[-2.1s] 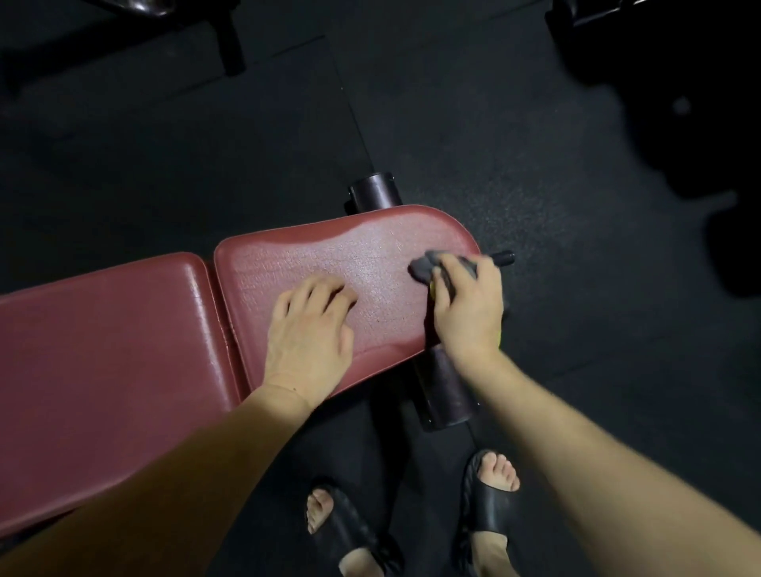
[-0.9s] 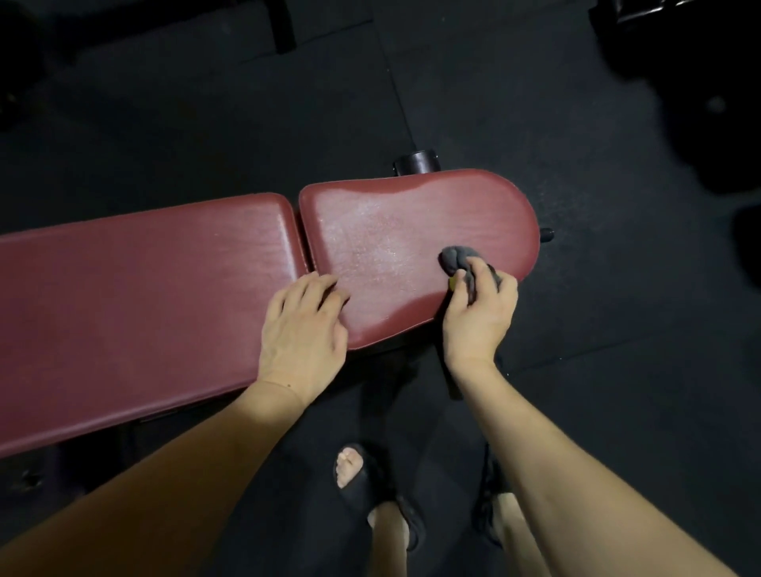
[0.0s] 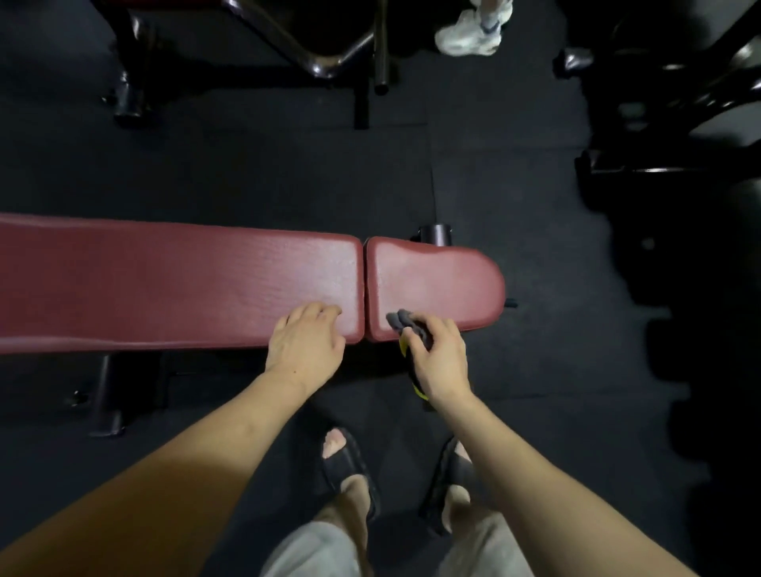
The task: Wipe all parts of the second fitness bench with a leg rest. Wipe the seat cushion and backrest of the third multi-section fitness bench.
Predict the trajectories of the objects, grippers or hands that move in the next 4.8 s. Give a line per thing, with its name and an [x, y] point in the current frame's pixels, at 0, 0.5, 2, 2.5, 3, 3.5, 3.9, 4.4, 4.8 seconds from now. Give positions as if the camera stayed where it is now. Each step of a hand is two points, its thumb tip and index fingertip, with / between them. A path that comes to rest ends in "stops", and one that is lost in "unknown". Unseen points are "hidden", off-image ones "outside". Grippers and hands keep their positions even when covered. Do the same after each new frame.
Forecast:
dark gray and yellow cleaning cloth: [410, 332] outside outside outside outside outside outside outside outside
left hand: [332, 327]/[336, 304] [616, 246]/[592, 208] outside outside outside outside outside outside outside
right hand: [409, 330]/[408, 315] outside outside outside outside outside outside outside outside

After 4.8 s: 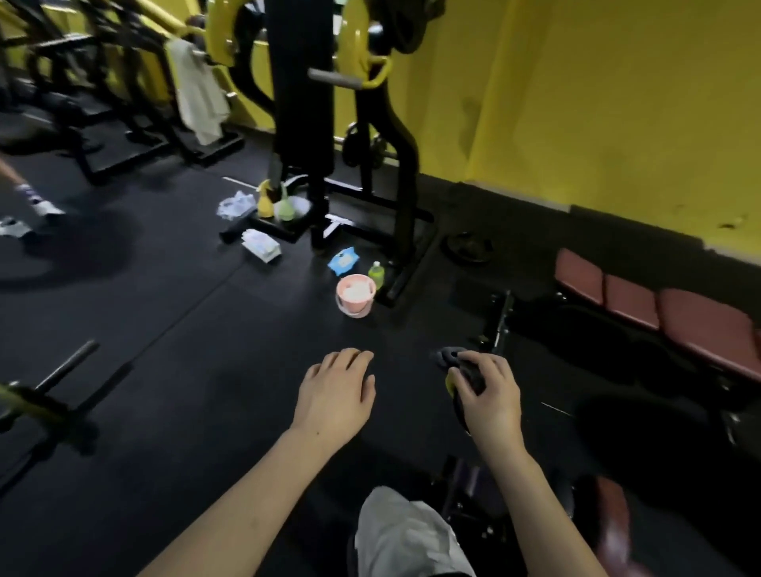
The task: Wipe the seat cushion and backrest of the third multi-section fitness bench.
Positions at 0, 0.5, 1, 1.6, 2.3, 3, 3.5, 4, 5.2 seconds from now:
dark gray and yellow cleaning cloth: [459, 368] [504, 256] [560, 217] [606, 214] [599, 241] [569, 267] [578, 262] [594, 263] [582, 272]
left hand: [369, 373]/[370, 347] [441, 256]/[443, 244] [515, 210]/[520, 205] [571, 207]/[577, 205] [572, 247]/[570, 246] [552, 264]/[554, 261] [557, 262]/[561, 257] stops
right hand: [454, 375]/[459, 359] [499, 256]/[505, 248] [557, 216]/[564, 211] [603, 215]/[609, 211] [599, 241]/[599, 238] [569, 269]/[570, 264] [580, 261]/[582, 261] [595, 263]/[598, 262] [581, 271]/[581, 272]

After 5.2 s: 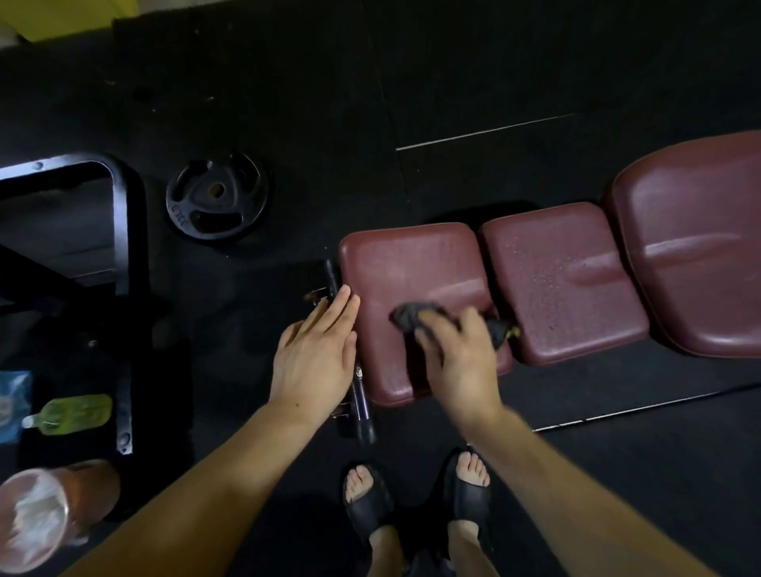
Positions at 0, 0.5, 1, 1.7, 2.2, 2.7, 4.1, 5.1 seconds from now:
dark gray and yellow cleaning cloth: [428, 318] [404, 344] [428, 329] [415, 362] [460, 303] [466, 303] [431, 329] [525, 238]
left hand: [350, 330]/[352, 292] [326, 356]/[328, 318] [325, 368]/[323, 329] [345, 368]/[347, 327] [378, 361]/[367, 317] [382, 340]/[369, 295] [383, 339]/[371, 295] [474, 294]/[460, 261]
right hand: [426, 326]/[426, 309] [387, 346]/[385, 328] [425, 324]/[431, 309] [415, 364]/[415, 347] [460, 302]/[462, 287] [472, 299]/[474, 285] [437, 346]/[442, 310] [516, 251]/[529, 217]

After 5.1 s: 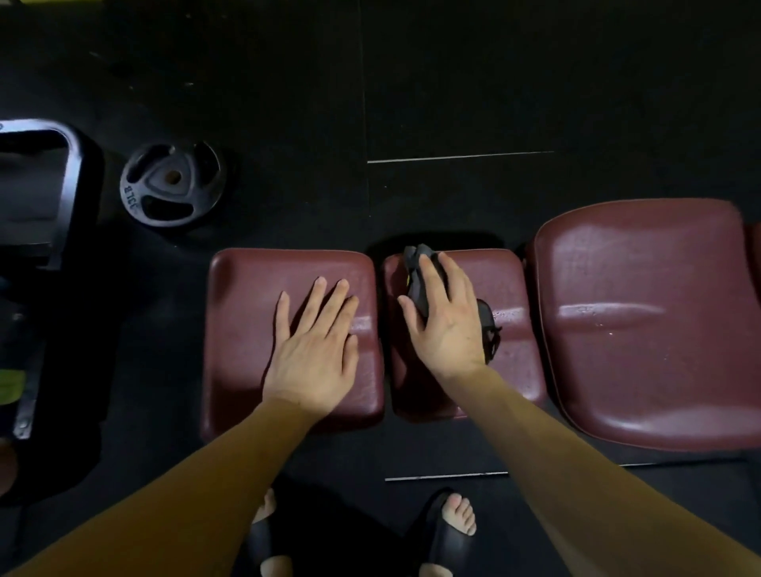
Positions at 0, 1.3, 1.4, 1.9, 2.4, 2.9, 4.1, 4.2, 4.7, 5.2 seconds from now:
dark gray and yellow cleaning cloth: [421, 281] [454, 301] [472, 283] [492, 288] [504, 312] [518, 314] [412, 376] [420, 385] [422, 383] [522, 296]
right hand: [408, 294]/[429, 259] [395, 287]/[392, 262] [457, 286]/[457, 262] [490, 301]/[493, 276] [504, 324]/[508, 299] [519, 325]/[528, 302] [405, 394]/[401, 368] [426, 403]/[422, 380] [430, 402]/[425, 376] [515, 297]/[525, 282]

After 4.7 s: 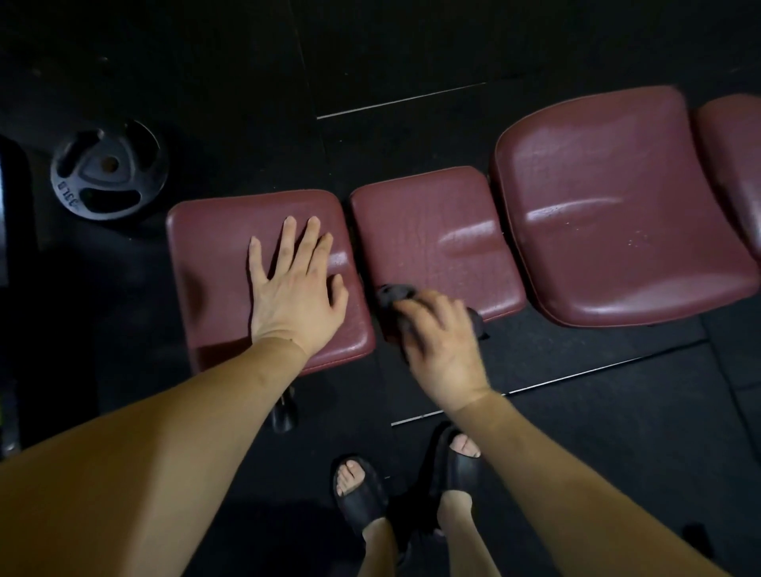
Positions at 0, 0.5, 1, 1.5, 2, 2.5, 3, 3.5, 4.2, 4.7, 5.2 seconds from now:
dark gray and yellow cleaning cloth: [407, 305] [490, 205] [451, 209] [440, 216] [422, 326] [601, 235] [594, 118] [586, 125] [582, 128] [641, 111] [672, 94]
left hand: [334, 273]/[320, 232] [333, 273]/[319, 232] [334, 275]/[319, 233] [334, 274]/[320, 232] [334, 271]/[322, 230] [496, 255]/[486, 228] [492, 232]/[478, 201] [493, 237]/[478, 204] [494, 237]/[475, 206] [495, 220]/[481, 200] [570, 142]/[564, 117]
right hand: [417, 321]/[408, 298] [482, 207]/[490, 192] [398, 189]/[397, 171] [379, 213]/[373, 198] [418, 334]/[409, 318] [588, 236]/[587, 215] [534, 121]/[527, 108] [524, 128]/[515, 117] [574, 126]/[576, 114] [636, 108]/[635, 103] [671, 98]/[676, 85]

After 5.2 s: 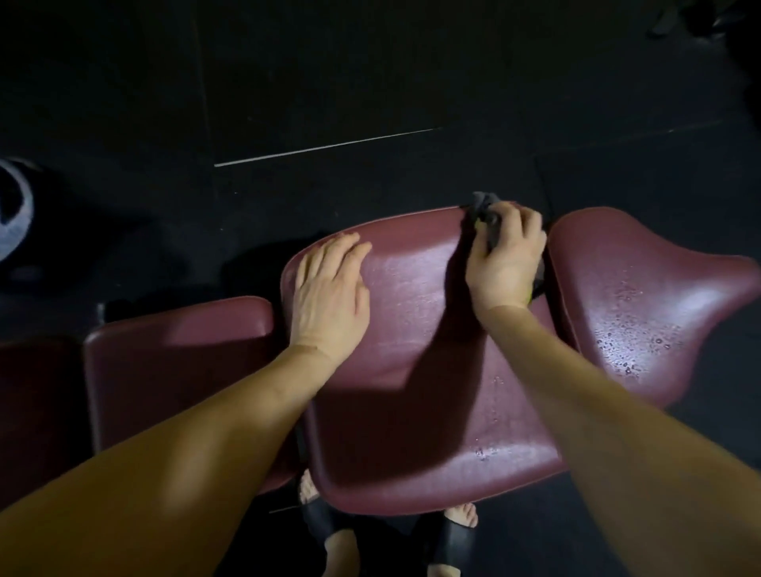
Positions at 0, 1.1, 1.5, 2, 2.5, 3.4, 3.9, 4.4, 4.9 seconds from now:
dark gray and yellow cleaning cloth: [492, 221] [515, 254] [528, 250] [516, 252] [494, 289] [381, 385] [373, 415] [372, 428] [439, 407]
left hand: [353, 283]/[360, 245] [357, 275]/[355, 240] [350, 281]/[359, 242] [334, 309]/[339, 266] [334, 345]/[344, 304] [258, 440]/[265, 390] [244, 471]/[249, 426] [244, 511]/[253, 457] [287, 507]/[297, 453]
right hand: [489, 227]/[498, 211] [505, 262]/[512, 249] [527, 254]/[533, 242] [518, 256]/[520, 243] [496, 295]/[497, 278] [325, 383]/[322, 362] [323, 439]/[309, 422] [321, 455]/[308, 434] [432, 412]/[437, 394]

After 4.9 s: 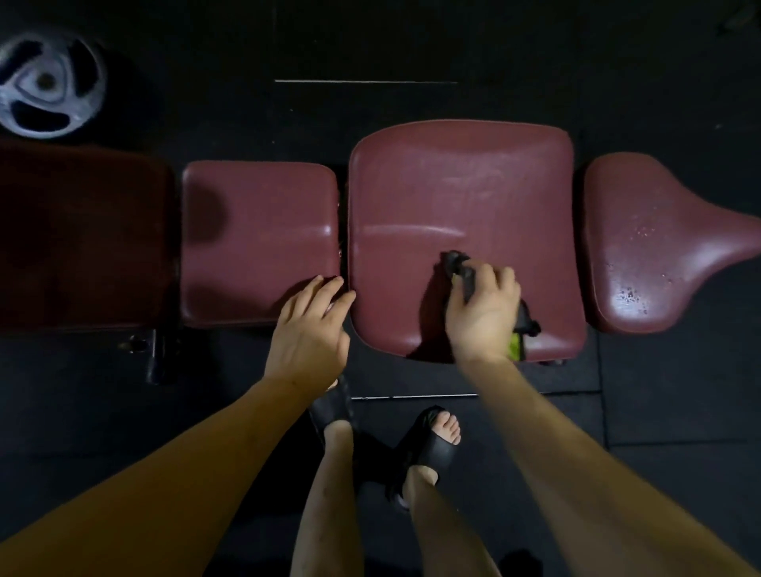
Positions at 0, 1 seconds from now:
dark gray and yellow cleaning cloth: [468, 280] [513, 252]
left hand: [333, 330]/[344, 296] [365, 307]/[377, 270]
right hand: [462, 281]/[468, 271] [513, 252]/[519, 244]

